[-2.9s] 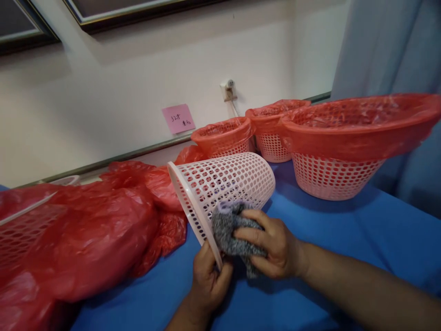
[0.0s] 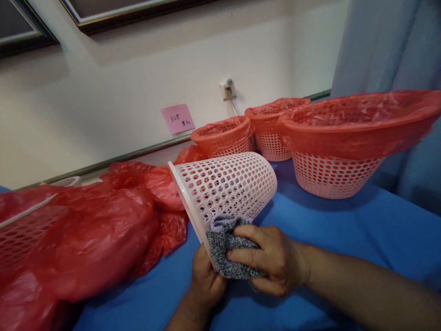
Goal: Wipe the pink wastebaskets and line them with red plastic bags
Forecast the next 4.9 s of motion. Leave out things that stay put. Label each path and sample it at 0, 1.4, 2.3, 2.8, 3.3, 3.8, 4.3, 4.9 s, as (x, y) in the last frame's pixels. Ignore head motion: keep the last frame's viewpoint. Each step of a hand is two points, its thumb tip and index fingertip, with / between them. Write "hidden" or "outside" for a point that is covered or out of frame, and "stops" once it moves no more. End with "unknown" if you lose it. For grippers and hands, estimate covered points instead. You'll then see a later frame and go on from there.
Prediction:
gray speckled cleaning cloth: (229, 248) (236, 230) (236, 233) (244, 207) (262, 196) (236, 237) (249, 209) (235, 243)
left hand: (232, 263)/(235, 254) (235, 250)/(238, 239) (234, 252)/(243, 242) (234, 252)/(245, 243) (229, 249)/(237, 231) (237, 256)/(246, 245) (226, 253)/(235, 235) (236, 259)/(244, 252)
right hand: (254, 274)/(227, 259) (250, 260)/(229, 239) (251, 262)/(230, 242) (257, 231)/(243, 209) (267, 201)/(260, 181) (253, 260)/(233, 237) (259, 223)/(246, 203) (252, 271)/(231, 253)

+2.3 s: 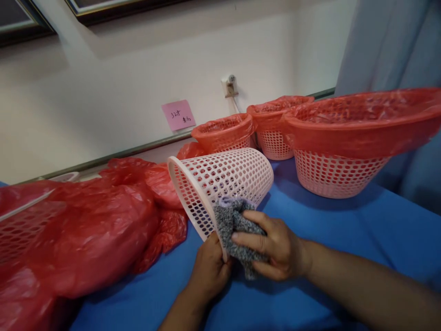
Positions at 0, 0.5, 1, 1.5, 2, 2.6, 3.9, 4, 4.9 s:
gray speckled cleaning cloth: (238, 232) (246, 205) (264, 194) (238, 236) (251, 207) (237, 241) (260, 200) (242, 225) (238, 239)
left hand: (235, 251)/(244, 240) (235, 251)/(246, 241) (230, 247)/(238, 230) (238, 254)/(247, 244) (227, 251)/(236, 234) (238, 258)/(245, 250) (230, 248)/(238, 232) (232, 250)/(241, 236) (237, 256)/(242, 246)
right hand: (253, 261)/(232, 241) (259, 230)/(246, 207) (269, 199)/(262, 179) (256, 259)/(235, 236) (262, 222)/(248, 201) (255, 270)/(233, 252) (264, 207)/(258, 185) (256, 232)/(243, 209) (257, 261)/(233, 243)

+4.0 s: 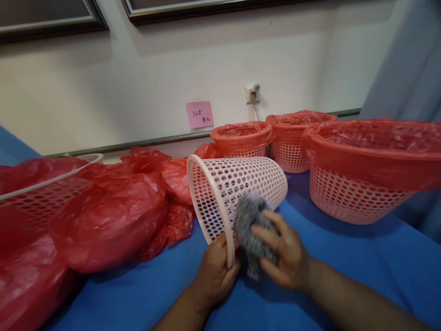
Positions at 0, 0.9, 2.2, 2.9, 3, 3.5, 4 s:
pink perforated wastebasket: (234, 198) (239, 197) (243, 199) (239, 199) (238, 199) (235, 200) (238, 197)
gray speckled cleaning cloth: (254, 231) (251, 245) (255, 243) (252, 255) (256, 238) (283, 205) (249, 244)
left hand: (240, 254)/(251, 242) (246, 261)/(251, 252) (242, 263)/(250, 251) (247, 270)/(250, 276) (243, 262)/(252, 260) (242, 254)/(253, 240) (234, 260)/(243, 240)
right hand: (266, 241)/(258, 215) (266, 270)/(246, 247) (273, 267)/(254, 245) (266, 287)/(246, 263) (269, 259)/(254, 235) (283, 205)/(282, 185) (269, 264)/(247, 244)

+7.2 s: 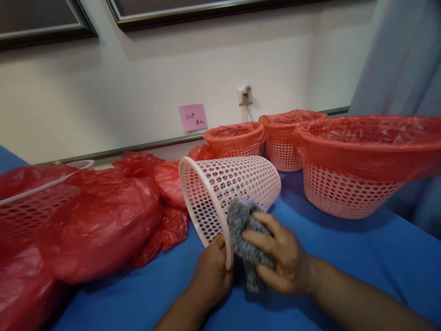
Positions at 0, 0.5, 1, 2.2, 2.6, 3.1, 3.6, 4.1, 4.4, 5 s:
pink perforated wastebasket: (228, 198) (231, 196) (236, 193) (236, 193) (236, 197) (228, 200) (227, 197) (225, 200) (228, 197) (228, 201)
gray speckled cleaning cloth: (248, 238) (243, 246) (288, 198) (245, 239) (237, 254) (276, 202) (245, 247) (274, 207) (246, 242) (274, 204)
left hand: (236, 257)/(249, 245) (218, 253)/(224, 248) (212, 248)/(227, 234) (228, 254)/(235, 249) (224, 257)/(228, 258) (231, 257)/(241, 250) (234, 258)/(235, 269) (233, 254)/(238, 256) (234, 260)/(241, 259) (228, 253)/(238, 240)
right hand: (261, 258)/(243, 231) (260, 270)/(240, 244) (289, 185)/(290, 174) (253, 266)/(236, 238) (255, 275)/(231, 253) (276, 202)/(275, 182) (256, 271)/(237, 243) (274, 200)/(273, 183) (259, 267)/(241, 241) (278, 204)/(274, 186)

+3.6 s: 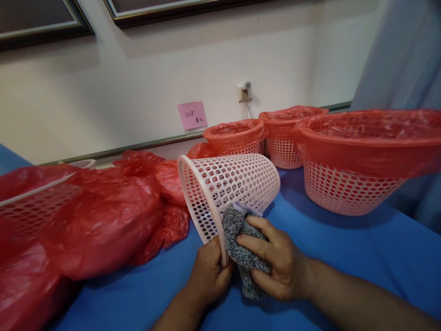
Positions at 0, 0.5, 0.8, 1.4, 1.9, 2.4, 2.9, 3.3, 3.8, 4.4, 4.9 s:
pink perforated wastebasket: (227, 195) (225, 198) (228, 194) (228, 199) (227, 197) (228, 199) (236, 198) (228, 200) (231, 196) (227, 199) (228, 198)
gray speckled cleaning cloth: (245, 244) (274, 204) (246, 239) (275, 201) (244, 236) (282, 199) (237, 254) (285, 198) (246, 245) (282, 197) (244, 246)
left hand: (234, 254)/(235, 265) (233, 251)/(239, 252) (234, 257)/(241, 255) (228, 250)/(239, 237) (236, 258)/(243, 262) (239, 256)/(247, 249) (235, 267)/(232, 263) (233, 257)/(242, 247) (239, 259)/(239, 269) (227, 255)/(236, 238) (240, 263)/(244, 263)
right hand: (256, 267)/(236, 240) (274, 197)/(274, 180) (259, 264)/(241, 238) (278, 201)/(274, 183) (258, 256)/(242, 231) (282, 192)/(280, 176) (258, 283)/(231, 265) (285, 190)/(284, 177) (259, 274)/(236, 246) (283, 194)/(281, 178) (259, 267)/(240, 240)

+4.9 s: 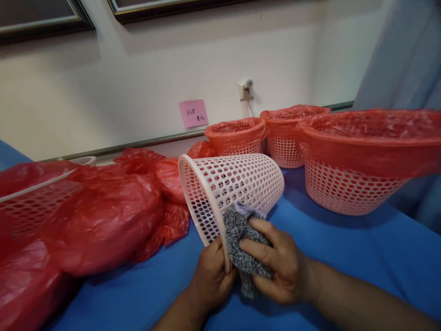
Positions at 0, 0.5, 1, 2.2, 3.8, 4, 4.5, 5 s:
pink perforated wastebasket: (229, 196) (233, 197) (228, 201) (227, 199) (246, 191) (239, 191) (227, 199) (230, 196)
gray speckled cleaning cloth: (245, 244) (238, 262) (285, 198) (243, 248) (232, 234) (229, 234) (260, 210) (239, 248)
left hand: (241, 261)/(245, 260) (231, 265)/(234, 260) (234, 260)/(244, 247) (235, 267)/(239, 262) (233, 250)/(236, 239) (230, 241)/(235, 238) (231, 254)/(245, 240) (231, 263)/(240, 247)
right hand: (260, 265)/(242, 238) (262, 287)/(233, 270) (284, 187)/(283, 175) (264, 268)/(242, 247) (238, 255)/(222, 226) (242, 259)/(226, 236) (266, 219)/(258, 198) (253, 271)/(232, 251)

